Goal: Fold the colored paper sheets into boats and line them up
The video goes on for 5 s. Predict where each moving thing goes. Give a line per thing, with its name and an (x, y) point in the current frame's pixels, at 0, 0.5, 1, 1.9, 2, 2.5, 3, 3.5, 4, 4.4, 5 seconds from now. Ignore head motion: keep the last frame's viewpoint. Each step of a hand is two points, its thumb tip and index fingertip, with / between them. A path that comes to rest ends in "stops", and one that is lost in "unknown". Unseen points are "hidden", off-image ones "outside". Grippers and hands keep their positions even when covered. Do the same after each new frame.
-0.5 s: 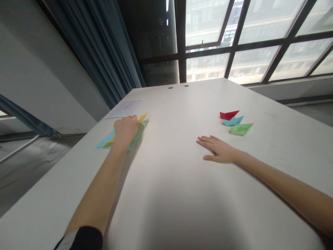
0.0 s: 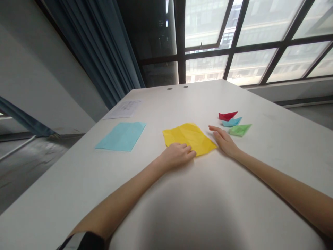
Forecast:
yellow square paper sheet: (189, 138) (192, 144) (193, 143) (194, 142) (194, 146) (192, 148) (191, 148) (191, 149) (189, 149) (188, 148) (190, 147)
left hand: (189, 154)/(189, 156) (184, 146)/(180, 152) (175, 142)/(171, 137) (172, 139)/(174, 137) (171, 139)/(174, 137) (169, 139)/(176, 141) (190, 153)/(189, 142) (185, 161)/(181, 141) unknown
right hand: (214, 133)/(208, 127) (206, 142)/(203, 138) (208, 141)/(207, 134) (211, 139)/(209, 138) (212, 139)/(209, 138) (211, 137)/(204, 139) (197, 154)/(192, 142) (203, 153)/(198, 139) (206, 156)/(201, 139) (207, 155)/(199, 141) (209, 132)/(209, 133)

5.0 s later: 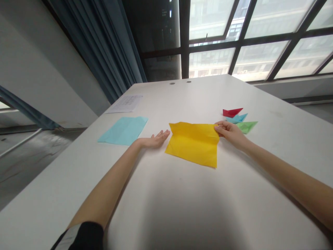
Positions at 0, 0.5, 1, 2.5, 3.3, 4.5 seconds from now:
left hand: (169, 135)/(171, 132) (172, 150)/(171, 133) (172, 138)/(167, 129) (171, 136)/(173, 134) (166, 138)/(174, 139) (187, 151)/(187, 138)
right hand: (214, 127)/(213, 128) (213, 136)/(206, 130) (207, 146)/(204, 143) (211, 135)/(211, 133) (214, 137)/(208, 137) (198, 151)/(192, 139)

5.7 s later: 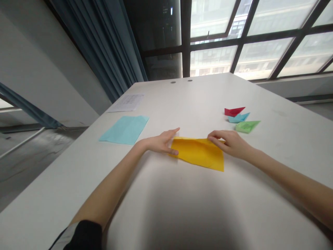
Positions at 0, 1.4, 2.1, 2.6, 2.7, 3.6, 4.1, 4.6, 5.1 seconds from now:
yellow square paper sheet: (198, 152) (195, 138) (195, 146) (195, 145) (195, 146) (195, 146) (193, 144) (195, 146) (201, 138)
left hand: (179, 154)/(180, 129) (168, 139)/(169, 138) (163, 137)/(168, 138) (190, 146)/(189, 138) (192, 149)/(190, 139) unknown
right hand: (210, 138)/(208, 141) (215, 137)/(217, 135) (222, 135)/(215, 136) (204, 145)/(197, 140) (201, 149)/(195, 141) (208, 155)/(201, 135) (207, 150)/(202, 150) (204, 144)/(205, 145) (217, 125)/(216, 118)

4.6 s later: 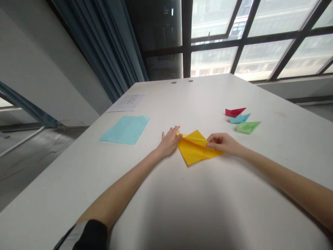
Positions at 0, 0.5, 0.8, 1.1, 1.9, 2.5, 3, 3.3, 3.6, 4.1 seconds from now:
yellow square paper sheet: (197, 147) (203, 139) (201, 145) (197, 144) (194, 140) (196, 136) (196, 146) stops
left hand: (181, 134)/(180, 127) (188, 151)/(181, 128) (180, 150)/(182, 137) (175, 142)/(177, 132) (173, 137)/(173, 136) (168, 136)/(172, 134) (169, 134)/(173, 136) (190, 142)/(189, 138) (195, 150)/(190, 139) (194, 150)/(183, 136)
right hand: (206, 145)/(207, 146) (219, 126)/(218, 119) (219, 131)/(213, 128) (216, 138)/(210, 137) (214, 138)/(213, 132) (221, 132)/(218, 132) (223, 135)/(216, 137) (208, 142)/(204, 140) (203, 147)/(197, 140) (204, 148)/(199, 138)

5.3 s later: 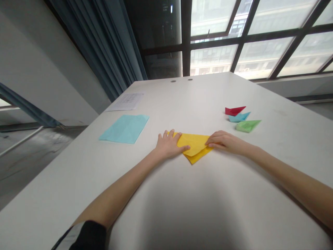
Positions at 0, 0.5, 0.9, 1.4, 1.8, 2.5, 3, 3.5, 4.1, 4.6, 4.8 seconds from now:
yellow square paper sheet: (194, 146) (201, 134) (199, 132) (198, 132) (198, 133) (198, 145) (200, 146) (198, 138) (208, 132) (205, 135) (204, 136)
left hand: (189, 146)/(182, 134) (175, 125)/(170, 120) (184, 133)/(180, 121) (183, 130)/(183, 127) (186, 133)/(184, 127) (190, 135)/(189, 129) (193, 140)/(193, 138) (186, 132)/(180, 120) (190, 133)/(187, 134) (192, 134)/(189, 134) (193, 134)/(190, 135)
right hand: (210, 146)/(206, 147) (220, 123)/(217, 127) (220, 123)/(218, 122) (215, 130)/(212, 124) (214, 131)/(212, 125) (209, 135)/(206, 131) (207, 138)/(206, 135) (213, 132)/(213, 130) (218, 126)/(218, 125) (213, 134)/(208, 132) (227, 135)/(202, 136)

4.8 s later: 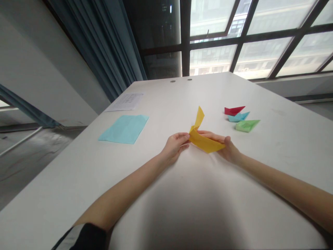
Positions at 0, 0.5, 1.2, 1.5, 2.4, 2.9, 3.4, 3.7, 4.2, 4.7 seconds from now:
yellow square paper sheet: (203, 138) (205, 142) (203, 148) (201, 143) (200, 135) (196, 133) (195, 138) (194, 137) (197, 144) (200, 145)
left hand: (192, 135)/(189, 136) (195, 141)/(193, 138) (195, 142)/(191, 139) (190, 140)/(187, 135) (185, 134)/(185, 128) (180, 135)/(181, 124) (184, 132)/(181, 126) (186, 132)/(184, 129) (190, 136)/(190, 136) (192, 139)/(193, 136)
right hand: (226, 136)/(200, 137) (205, 139)/(199, 138) (200, 144)/(199, 140) (205, 138)/(205, 135) (215, 127)/(217, 125) (213, 128)/(212, 126) (211, 132)/(209, 128) (209, 134)/(208, 131) (209, 134)/(208, 132) (208, 137)/(206, 135)

